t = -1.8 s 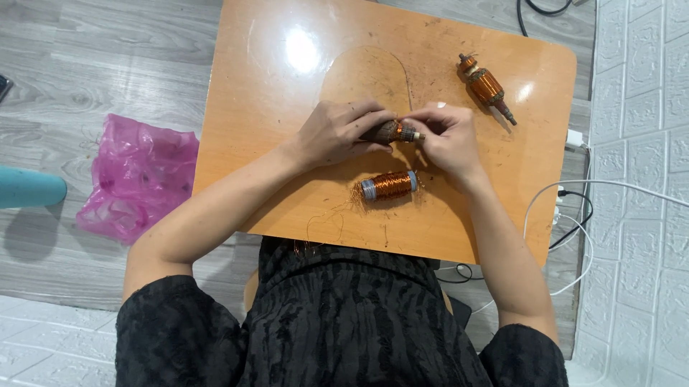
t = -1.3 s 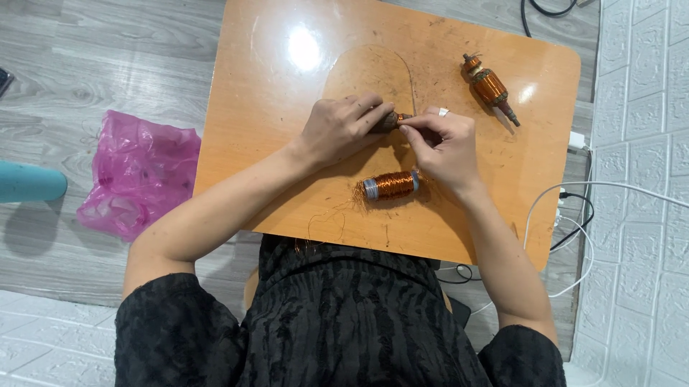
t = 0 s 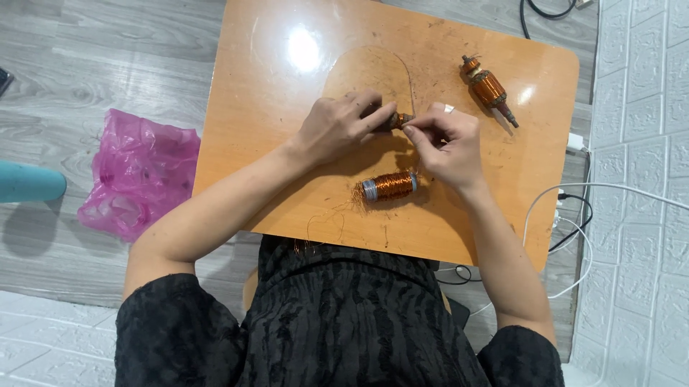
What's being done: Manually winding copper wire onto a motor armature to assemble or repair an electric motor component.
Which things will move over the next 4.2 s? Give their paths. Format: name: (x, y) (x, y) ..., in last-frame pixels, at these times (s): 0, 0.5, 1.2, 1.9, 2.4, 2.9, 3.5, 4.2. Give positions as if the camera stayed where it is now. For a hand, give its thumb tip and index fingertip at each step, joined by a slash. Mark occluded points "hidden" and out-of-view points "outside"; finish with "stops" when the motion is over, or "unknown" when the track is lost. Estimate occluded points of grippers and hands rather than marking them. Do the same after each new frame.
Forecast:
dark motor armature with partial copper winding: (389, 120) (380, 108) (388, 136) (382, 113) (383, 117) (389, 138) (385, 119) (383, 108)
left hand: (392, 131)/(396, 105) (384, 120)/(385, 89) (384, 140)/(390, 119) (381, 123)/(389, 96) (385, 127)/(386, 99) (380, 135)/(388, 124) (379, 120)/(388, 105) (382, 118)/(384, 92)
right hand: (408, 124)/(405, 124) (399, 130)/(395, 134) (405, 120)/(403, 120) (394, 134)/(389, 132) (396, 129)/(392, 130) stops

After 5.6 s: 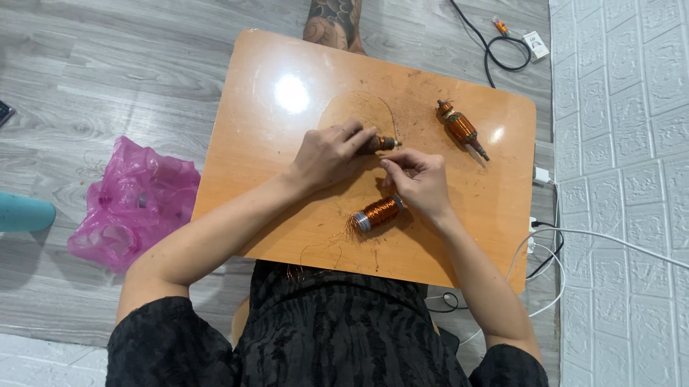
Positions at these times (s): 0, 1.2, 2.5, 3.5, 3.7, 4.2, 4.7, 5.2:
dark motor armature with partial copper winding: (374, 143) (372, 170) hidden (380, 138) (386, 140) (382, 161) (376, 152) (369, 140)
left hand: (372, 155)/(375, 132) (375, 169)/(369, 159) (387, 153)/(389, 153) (379, 144)/(378, 130) (381, 149)/(381, 133) (385, 157)/(384, 150) (374, 139)/(375, 141) (364, 147)/(371, 126)
right hand: (379, 163)/(375, 163) (385, 161)/(382, 161) (406, 154)/(408, 154) (397, 160)/(394, 151) (400, 159)/(399, 155) (394, 154)/(390, 149) (390, 155)/(386, 152) (383, 160)/(378, 158)

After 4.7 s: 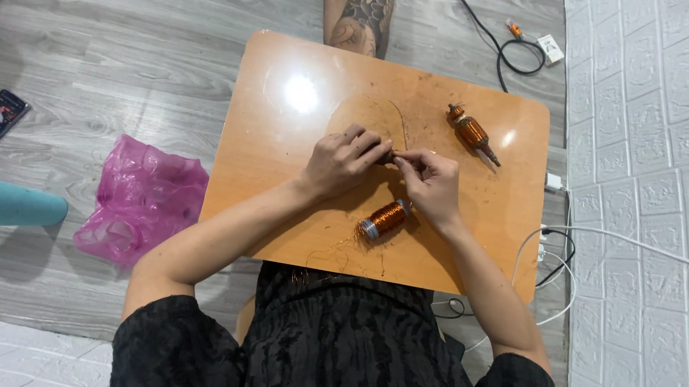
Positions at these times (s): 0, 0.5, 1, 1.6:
dark motor armature with partial copper winding: (383, 157) (377, 144) (376, 149) (390, 170)
left hand: (381, 144)/(383, 146) (372, 151)/(379, 131) (377, 153)/(380, 135) (381, 165)/(393, 157)

